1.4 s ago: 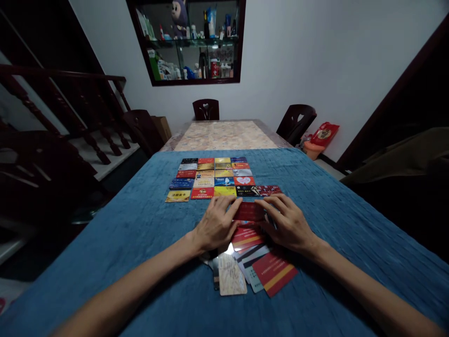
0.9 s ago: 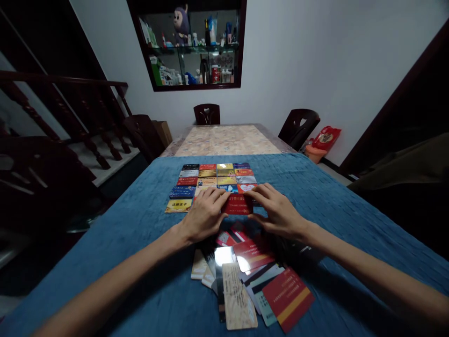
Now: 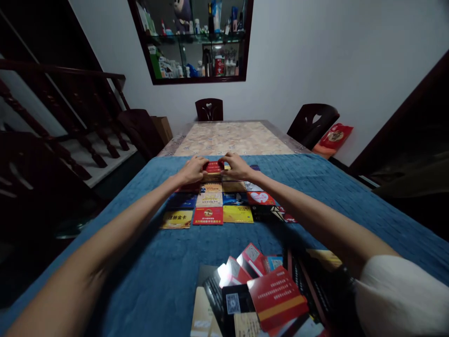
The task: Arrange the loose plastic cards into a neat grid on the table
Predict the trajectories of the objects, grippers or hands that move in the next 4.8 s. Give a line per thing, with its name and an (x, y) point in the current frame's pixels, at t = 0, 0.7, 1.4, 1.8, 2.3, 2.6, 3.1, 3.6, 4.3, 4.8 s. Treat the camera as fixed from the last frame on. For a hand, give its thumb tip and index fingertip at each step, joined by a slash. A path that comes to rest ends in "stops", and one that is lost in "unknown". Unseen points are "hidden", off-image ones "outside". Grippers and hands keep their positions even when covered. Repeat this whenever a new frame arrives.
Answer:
red card with gold stripe: (276, 297) (276, 297) (276, 297) (276, 297) (276, 297) (276, 297) (276, 297) (278, 294) (282, 288) (284, 285)
left hand: (205, 173)/(210, 165) (205, 172)/(207, 170) (204, 172)/(208, 172) (206, 172)/(212, 170) (217, 193)/(227, 190) (244, 225)/(253, 222) (288, 318)/(285, 295) (282, 323)/(284, 291) (286, 316)/(281, 307) (287, 313)/(285, 295)
right hand: (222, 172)/(218, 164) (221, 171)/(217, 168) (222, 171)/(217, 169) (226, 172)/(222, 171) (238, 185)/(237, 189) (258, 210)/(257, 211) (292, 266)/(285, 266) (300, 319)/(281, 286) (307, 315)/(292, 299) (305, 299)/(291, 289)

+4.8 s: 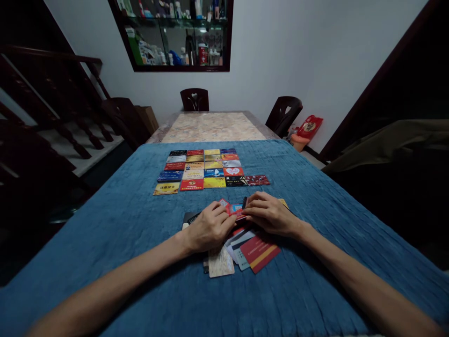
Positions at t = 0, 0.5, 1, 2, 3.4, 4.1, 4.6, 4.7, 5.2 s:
red card with gold stripe: (239, 216) (240, 217) (240, 213) (234, 210) (232, 206) (221, 189) (202, 163) (200, 159) (195, 150)
left hand: (235, 224)/(237, 219) (239, 230)/(239, 228) (231, 219)/(237, 219) (219, 214)/(235, 207) (218, 208)/(229, 199) (213, 199)/(221, 181) (195, 171)/(202, 161) (193, 166)/(198, 157) (189, 155)/(192, 151)
right hand: (247, 217)/(241, 216) (248, 222)/(244, 223) (247, 215)/(243, 217) (246, 209)/(248, 213) (241, 212)/(236, 196) (232, 198)/(224, 180) (212, 171)/(206, 161) (210, 166)/(204, 157) (203, 154)/(200, 151)

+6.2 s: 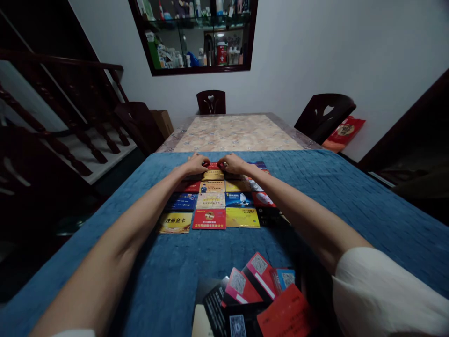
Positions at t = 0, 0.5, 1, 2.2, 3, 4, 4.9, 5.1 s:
black card with white lettering: (385, 308) (385, 308) (385, 308) (368, 289) (343, 271) (339, 259) (331, 247) (331, 249)
left hand: (206, 170)/(209, 167) (211, 169)/(213, 168) (235, 203)/(240, 202) outside/(359, 324) (346, 318)/(334, 292) (318, 270)/(325, 277) (304, 247)/(326, 242) (303, 247)/(327, 242)
right hand: (223, 167)/(217, 167) (226, 171)/(221, 170) (241, 195)/(238, 198) (377, 294)/(357, 288) (367, 306)/(336, 275) (368, 277)/(342, 256) (358, 271)/(364, 244) (360, 268)/(368, 249)

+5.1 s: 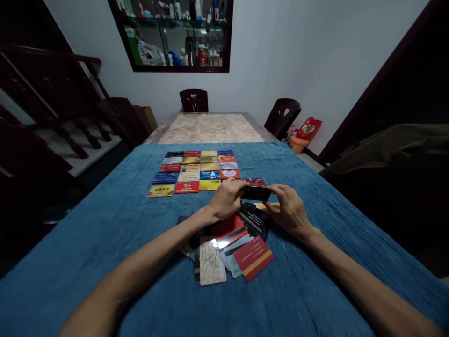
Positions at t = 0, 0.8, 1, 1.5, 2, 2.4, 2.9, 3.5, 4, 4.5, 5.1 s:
black card with white lettering: (256, 194) (244, 188) (228, 182) (191, 164) (174, 152) (169, 148) (173, 153) stops
left hand: (239, 193)/(251, 188) (233, 191)/(241, 180) (219, 187)/(228, 174) (185, 173)/(194, 160) (167, 161)/(175, 150) (166, 156)/(171, 149) (167, 158)/(173, 153) (168, 159)/(173, 155) (167, 155)/(171, 153) (172, 156)/(177, 156) (196, 179)/(202, 181)
right hand: (265, 199)/(265, 186) (256, 194)/(254, 181) (244, 188)/(239, 174) (208, 174)/(202, 160) (188, 160)/(183, 150) (182, 155)/(178, 148) (181, 156)/(180, 152) (182, 158)/(181, 155) (182, 155)/(181, 152) (190, 149)/(186, 151) (217, 173)/(213, 175)

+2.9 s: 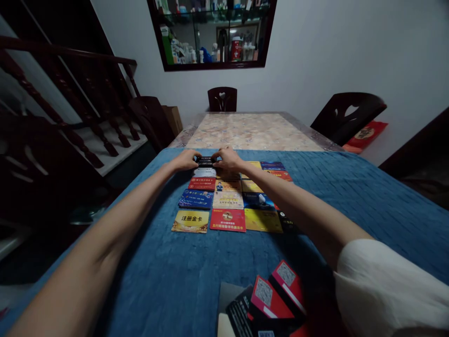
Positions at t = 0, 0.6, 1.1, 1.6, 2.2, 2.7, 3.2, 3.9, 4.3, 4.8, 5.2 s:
red card with black stripe: outside outside outside outside outside outside (328, 334) (309, 313) (317, 320) (313, 307) (309, 299)
left hand: (196, 165)/(203, 159) (197, 166)/(203, 162) (197, 162)/(200, 159) (205, 165)/(211, 166) (252, 217)/(260, 218) outside outside outside outside (295, 330)/(330, 319) (298, 333)/(331, 314)
right hand: (213, 164)/(212, 159) (214, 167)/(212, 162) (216, 163)/(214, 158) (232, 158)/(225, 160) (284, 206)/(274, 208) (356, 303)/(340, 304) outside outside outside (375, 336)/(352, 322) (362, 325)/(339, 307)

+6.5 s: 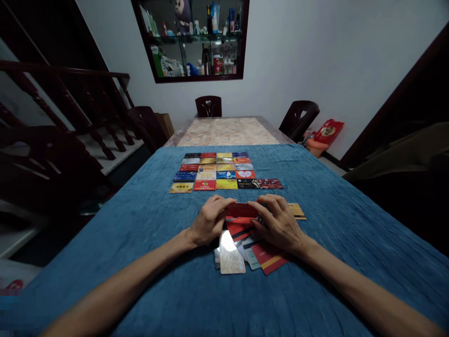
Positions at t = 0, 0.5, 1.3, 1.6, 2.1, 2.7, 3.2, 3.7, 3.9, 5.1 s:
red card with black stripe: (241, 210) (243, 206) (224, 180) (215, 160) (209, 150) (208, 153) stops
left hand: (226, 211)/(238, 202) (228, 211)/(240, 197) (214, 189)/(221, 175) (205, 167)/(212, 158) (201, 156)/(205, 150) (201, 157)/(204, 156) (201, 159)/(205, 157) unknown
right hand: (254, 216)/(247, 202) (257, 211)/(247, 197) (231, 189)/(225, 173) (221, 167)/(218, 156) (214, 155)/(214, 149) (214, 157)/(214, 155) (214, 158)/(214, 157) (214, 158)/(213, 157) (213, 157)/(212, 155) (228, 189)/(227, 192)

